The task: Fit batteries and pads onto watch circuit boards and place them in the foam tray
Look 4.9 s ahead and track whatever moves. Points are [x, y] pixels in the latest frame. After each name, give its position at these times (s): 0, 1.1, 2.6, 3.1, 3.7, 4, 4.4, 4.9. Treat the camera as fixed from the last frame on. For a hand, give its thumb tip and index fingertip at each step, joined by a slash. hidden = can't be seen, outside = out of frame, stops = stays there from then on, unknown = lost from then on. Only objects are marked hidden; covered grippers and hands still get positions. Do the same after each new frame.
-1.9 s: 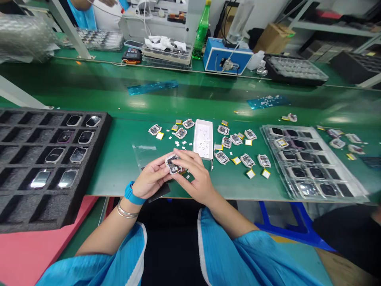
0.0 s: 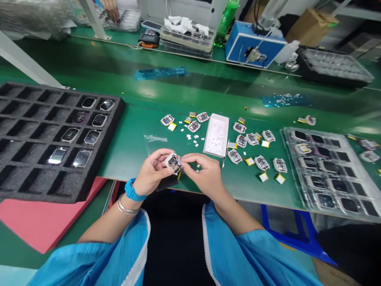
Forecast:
watch case with circuit board and battery: [173, 163] [166, 161] [164, 166] [163, 166] [161, 173] [161, 172] [164, 170] [160, 167]
left hand: [176, 171]/[173, 153] [167, 161]/[169, 150] [166, 160]/[165, 156] [169, 159]/[166, 156] [173, 167]/[171, 160] [170, 164]/[169, 159] [173, 173]/[172, 161] [164, 168]/[165, 156]
right hand: [182, 164]/[179, 166] [186, 160]/[184, 154] [170, 167]/[171, 169] [180, 172]/[181, 176] [168, 173]/[174, 164] [169, 170]/[170, 173] [169, 160]/[170, 161] [167, 171]/[165, 163]

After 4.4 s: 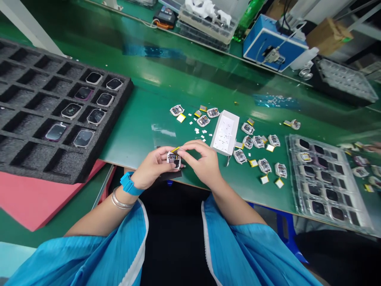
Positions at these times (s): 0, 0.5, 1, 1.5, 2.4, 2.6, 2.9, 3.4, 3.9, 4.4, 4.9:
watch case with circuit board and battery: [173, 160] [169, 157] [131, 157] [39, 155] stops
watch case with circuit board and battery: [203, 121] [203, 121] hidden hidden [187, 152] [186, 154] [185, 156] [186, 155] [182, 154] [175, 154] [170, 160]
left hand: [181, 164]/[180, 152] [172, 158]/[174, 147] [126, 154]/[138, 140] [45, 154]/[41, 148] [186, 165]/[187, 143] [185, 167]/[184, 145] [186, 168]/[183, 149] [184, 162]/[183, 144] [182, 165]/[180, 145] [173, 158]/[176, 144] [175, 154]/[173, 149]
right hand: [179, 151]/[180, 151] [174, 162]/[173, 154] [181, 128]/[181, 117] unknown

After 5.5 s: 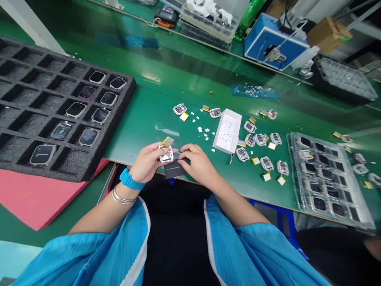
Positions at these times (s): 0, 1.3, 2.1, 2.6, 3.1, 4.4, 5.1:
watch case with circuit board and battery: [167, 155] [169, 159] [173, 157] [175, 158] [91, 143] [74, 161] [74, 161]
watch case with circuit board and battery: [179, 109] [179, 109] [179, 109] [179, 109] [179, 109] [182, 150] [179, 147]
left hand: [170, 148]/[172, 147] [177, 152]/[179, 149] [180, 153]/[180, 147] [181, 162]/[186, 151] [101, 148]/[114, 134] [189, 142]/[188, 143] [189, 148]/[189, 138]
right hand: [179, 160]/[177, 161] [174, 158]/[175, 157] [179, 156]/[175, 159] [176, 165]/[179, 148] [178, 138]/[178, 127] [184, 159]/[182, 136] [191, 153]/[189, 145]

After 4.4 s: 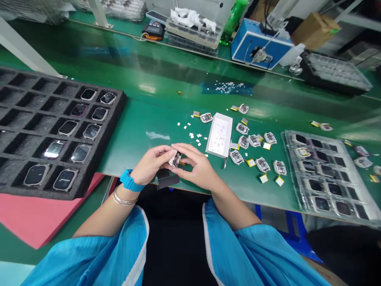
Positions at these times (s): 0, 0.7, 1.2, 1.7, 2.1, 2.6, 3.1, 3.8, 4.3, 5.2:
watch case with circuit board and battery: [175, 158] [173, 155] [172, 157] [173, 160] [175, 157] [177, 162] [170, 159] [169, 164] [165, 165] [154, 166]
left hand: [177, 152]/[178, 152] [178, 157]/[178, 147] [179, 169]/[176, 146] [182, 173]/[178, 152] [182, 167]/[176, 145] [180, 171]/[178, 150] [172, 166]/[171, 148] [169, 166]/[172, 151] [171, 161]/[169, 156] [160, 161]/[159, 156]
right hand: [173, 169]/[170, 146] [180, 163]/[180, 154] [179, 163]/[174, 162] [184, 164]/[176, 165] [200, 154]/[193, 155] [185, 161]/[183, 161] [178, 166]/[177, 157] [186, 166]/[184, 156] [171, 156]/[167, 144] [171, 177]/[170, 180]

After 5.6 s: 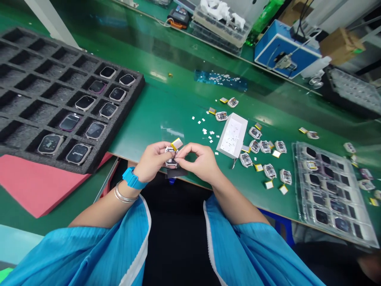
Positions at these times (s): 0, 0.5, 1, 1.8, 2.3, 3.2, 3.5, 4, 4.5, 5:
watch case with circuit board and battery: [171, 158] [171, 157] [176, 159] [172, 152] [45, 108] [40, 111] stops
watch case with circuit board and battery: [233, 102] [233, 102] [233, 102] [233, 102] [227, 94] [219, 84] [208, 137] [208, 146] [204, 150] [204, 148]
left hand: [182, 155]/[176, 150] [181, 154]/[177, 150] [184, 161]/[183, 150] [175, 153]/[179, 143] [47, 106]/[50, 95] [134, 119]/[134, 112] [206, 141]/[208, 125] [199, 156]/[197, 137] [195, 162]/[193, 142] [195, 157]/[194, 139]
right hand: [176, 159]/[179, 159] [176, 157]/[177, 156] [182, 150]/[182, 151] [172, 158]/[175, 142] [197, 100]/[203, 91] [214, 95]/[213, 77] [201, 145]/[208, 125] [200, 154]/[197, 156] [198, 156]/[193, 161] [219, 148]/[216, 146]

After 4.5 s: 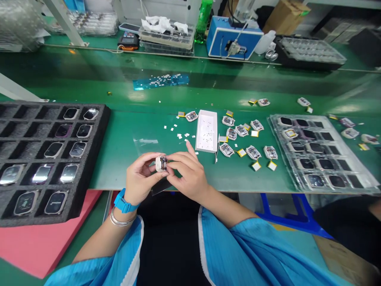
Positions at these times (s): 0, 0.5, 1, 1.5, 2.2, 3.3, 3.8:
watch case with circuit board and battery: [161, 164] [162, 163] [163, 165] [154, 161] [154, 172] [142, 173] [150, 174]
left hand: [169, 174]/[161, 155] [163, 170]/[159, 152] [165, 176]/[159, 156] [150, 166]/[149, 151] [155, 167]/[157, 160] [144, 168]/[145, 165] [155, 168]/[152, 166]
right hand: [168, 167]/[165, 173] [189, 151]/[186, 151] [172, 163]/[169, 164] [163, 175]/[162, 165] [153, 159]/[146, 156] [159, 183]/[158, 187] [153, 174]/[156, 173]

